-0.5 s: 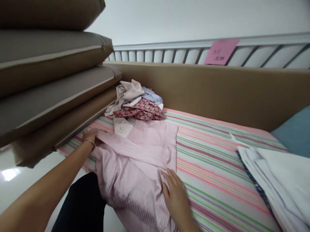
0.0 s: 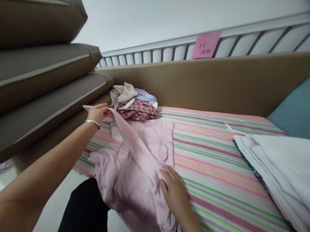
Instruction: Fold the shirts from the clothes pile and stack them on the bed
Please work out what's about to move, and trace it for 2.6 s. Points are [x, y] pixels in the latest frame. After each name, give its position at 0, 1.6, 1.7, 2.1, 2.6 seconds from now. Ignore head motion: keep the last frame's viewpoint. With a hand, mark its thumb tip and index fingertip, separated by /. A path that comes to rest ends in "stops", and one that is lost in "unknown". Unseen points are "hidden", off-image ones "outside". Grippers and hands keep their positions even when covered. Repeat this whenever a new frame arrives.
pink striped shirt: [139, 169] [145, 161] [148, 160] [144, 161] [141, 168]
left hand: [109, 106]/[108, 104] [164, 93]/[163, 95] unknown
right hand: [163, 179]/[161, 170] [163, 172]/[159, 173] [162, 174]/[158, 175] [163, 171]/[158, 170] [173, 181]/[169, 182]

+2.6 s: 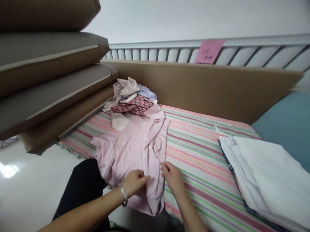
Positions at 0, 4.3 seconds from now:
pink striped shirt: [137, 153] [129, 146]
left hand: [148, 175]/[144, 181] [152, 153]/[154, 156]
right hand: [162, 164]/[159, 166] [153, 139]/[154, 138]

